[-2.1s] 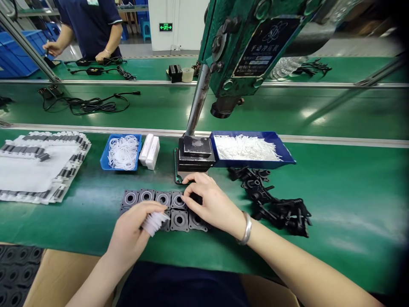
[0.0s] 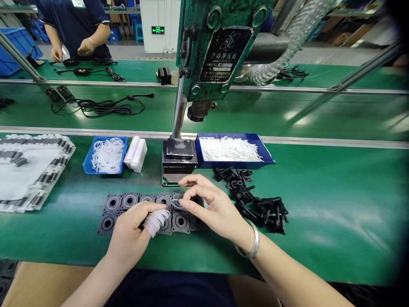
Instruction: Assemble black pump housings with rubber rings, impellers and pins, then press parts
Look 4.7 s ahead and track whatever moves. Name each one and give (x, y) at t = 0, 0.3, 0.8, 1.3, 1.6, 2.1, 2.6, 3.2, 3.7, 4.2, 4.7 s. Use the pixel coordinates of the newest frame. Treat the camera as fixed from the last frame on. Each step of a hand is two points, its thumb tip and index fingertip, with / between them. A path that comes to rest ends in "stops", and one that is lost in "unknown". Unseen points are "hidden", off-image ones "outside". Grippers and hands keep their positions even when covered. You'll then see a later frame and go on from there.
bunch of white rubber rings: (157, 221) (173, 231) (178, 232) (173, 220) (192, 228) (202, 228) (198, 230) (107, 250) (77, 266) (83, 262) (89, 258)
white rubber ring: hidden hidden hidden (188, 206) (197, 200) stops
white rubber ring: hidden hidden hidden hidden hidden hidden hidden (124, 234) (106, 228) (110, 228) (110, 223)
left hand: (154, 213)/(164, 208) (164, 219)/(178, 219) (168, 221)/(182, 221) (173, 212)/(181, 207) (181, 217)/(198, 216) (195, 222)/(201, 222) (186, 223)/(200, 222) (102, 247)/(116, 235) (70, 260)/(87, 248) (92, 260)/(104, 251) (86, 251)/(98, 240)
right hand: (182, 202)/(184, 206) (185, 198)/(186, 201) (200, 199)/(187, 193) (199, 203)/(203, 209) (202, 197)/(207, 203) (201, 191)/(200, 188) (207, 189)/(204, 181) (112, 241)/(122, 241) (101, 226)/(103, 228) (117, 224)/(100, 223) (103, 244)/(105, 246)

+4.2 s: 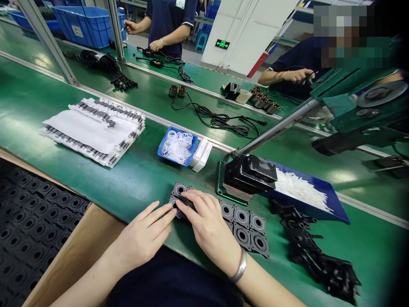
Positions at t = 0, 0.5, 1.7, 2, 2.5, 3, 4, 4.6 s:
bunch of white rubber rings: (164, 229) (170, 228) (191, 231) (196, 231) hidden hidden (232, 259) (231, 261)
white rubber ring: hidden (182, 221) (194, 209) stops
white rubber ring: hidden hidden (199, 227) (206, 225) (211, 220) (211, 220) stops
left hand: (166, 230)/(174, 227) (165, 220)/(181, 217) (184, 222)/(199, 221) (188, 220)/(203, 219) (207, 247)/(213, 242) (207, 245)/(212, 243) (232, 257)/(236, 252) (228, 249)/(235, 252)
right hand: (193, 210)/(178, 202) (188, 222)/(189, 225) (208, 228)/(206, 220) (216, 223)/(218, 227) (224, 218)/(218, 213) (247, 226)/(237, 213) (245, 226)/(243, 226) (264, 234)/(251, 230)

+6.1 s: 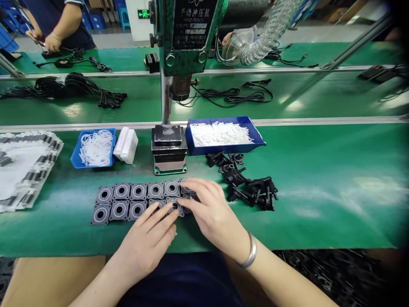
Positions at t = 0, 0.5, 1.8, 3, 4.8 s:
bunch of white rubber rings: hidden (163, 237) (150, 241) hidden hidden
white rubber ring: hidden (176, 225) (188, 206) (197, 204) hidden
left hand: (167, 233)/(177, 229) (159, 225)/(171, 220) (140, 232)/(156, 225) (192, 235)/(196, 227) (76, 152)/(72, 149)
right hand: (194, 201)/(180, 199) (185, 219)/(186, 223) (185, 210)/(173, 197) (212, 211)/(200, 199) unknown

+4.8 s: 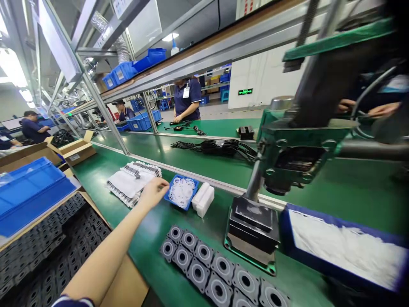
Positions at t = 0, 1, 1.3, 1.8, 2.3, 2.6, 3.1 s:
white impeller with dark rotor: hidden (178, 227) (207, 269) (272, 290) (269, 286) stops
white impeller with dark rotor: hidden (166, 218) (192, 250) (214, 256) outside outside outside
white impeller with dark rotor: hidden (166, 212) (193, 242) (208, 254) (236, 293) (226, 267) (243, 268)
left hand: (172, 185)/(170, 181) (173, 227)/(171, 217) (199, 265)/(198, 248) (210, 266)/(211, 255) (235, 297)/(235, 290) (230, 278)/(234, 277) (244, 271)/(257, 263)

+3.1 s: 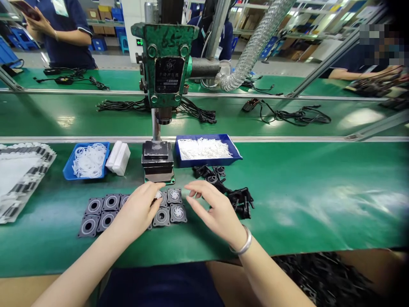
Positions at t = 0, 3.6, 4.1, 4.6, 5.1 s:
bunch of white impellers: hidden outside outside (10, 242) (69, 234)
left hand: (159, 197)/(166, 186) outside (28, 208)/outside (28, 243)/outside (46, 225)/(75, 204)

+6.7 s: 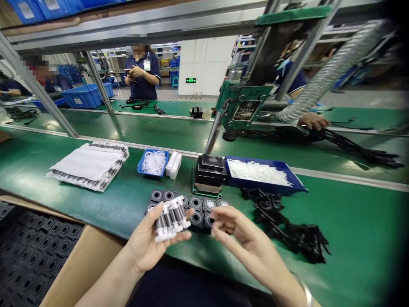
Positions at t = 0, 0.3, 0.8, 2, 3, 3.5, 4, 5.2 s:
bunch of white impellers: (171, 218) (183, 242) (187, 254) (182, 250) (174, 237) (164, 231) stops
white impeller with dark rotor: hidden hidden (222, 231) (211, 220) (211, 220) (211, 220) (211, 220) hidden
white impeller with dark rotor: hidden hidden hidden hidden (190, 241) (199, 200) (193, 201) (193, 201)
left hand: (164, 200)/(180, 201) (188, 242)/(194, 227) (198, 258)/(195, 234) (188, 262)/(188, 234) (187, 246)/(179, 218) (172, 237)/(167, 213) (173, 235)/(169, 215) (175, 236)/(168, 218)
right hand: (220, 229)/(213, 210) (198, 245)/(191, 223) (220, 230)/(217, 225) (191, 285)/(191, 244) (194, 244)/(197, 238) (203, 201)/(203, 200) (176, 260)/(176, 221) (201, 218)/(195, 212)

